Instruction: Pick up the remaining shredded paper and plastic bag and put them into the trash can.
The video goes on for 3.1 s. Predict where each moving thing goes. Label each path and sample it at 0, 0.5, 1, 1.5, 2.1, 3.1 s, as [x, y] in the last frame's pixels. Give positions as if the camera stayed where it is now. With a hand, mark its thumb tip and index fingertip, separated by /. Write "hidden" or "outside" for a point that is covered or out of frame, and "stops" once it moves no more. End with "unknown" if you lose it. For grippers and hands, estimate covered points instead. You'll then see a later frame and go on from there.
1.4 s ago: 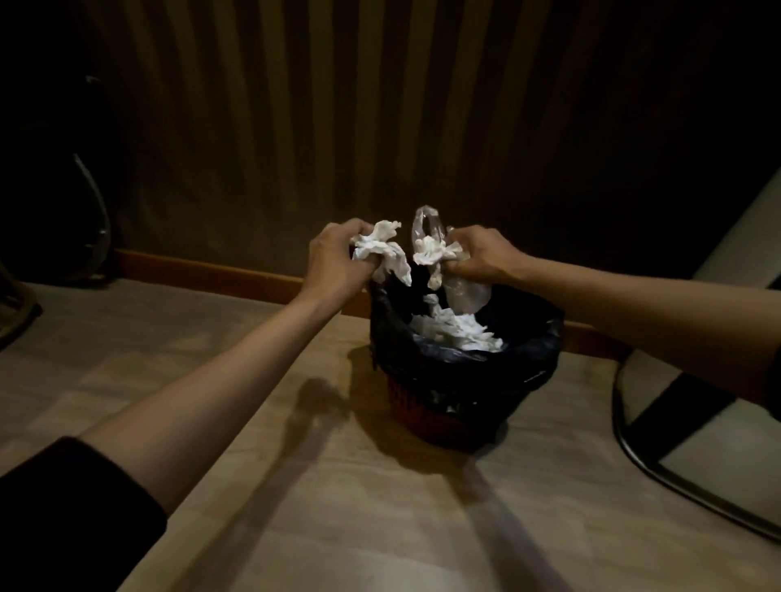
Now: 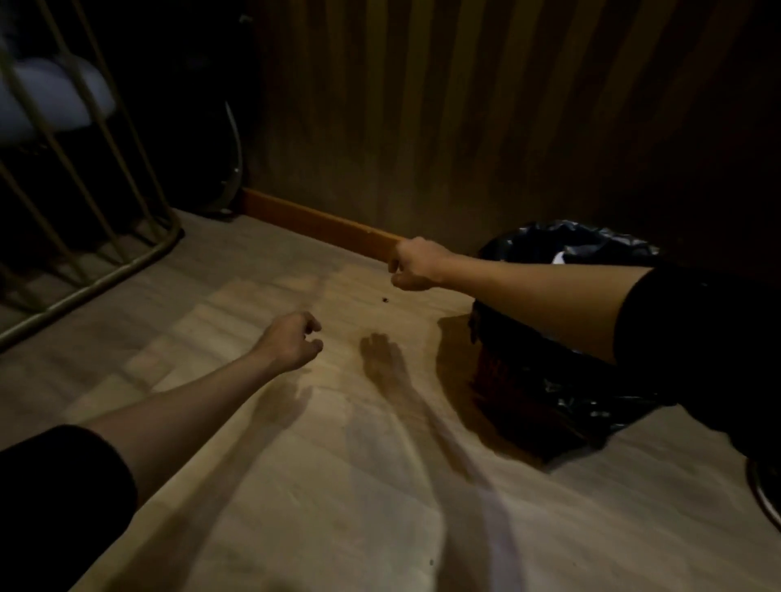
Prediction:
small dark scrap: [386, 299] [386, 299] [386, 299] [387, 306] [389, 315] hidden
left hand: [321, 341]/[316, 328] [300, 381]/[303, 376] [310, 370]/[316, 366] [309, 375]/[316, 370] [315, 377]/[322, 373] [332, 358]/[342, 352]
right hand: [395, 277]/[394, 273] [394, 332]/[394, 330] [385, 301]/[388, 298] [386, 314]/[390, 315] [398, 319]/[399, 317] [379, 278]/[379, 276]

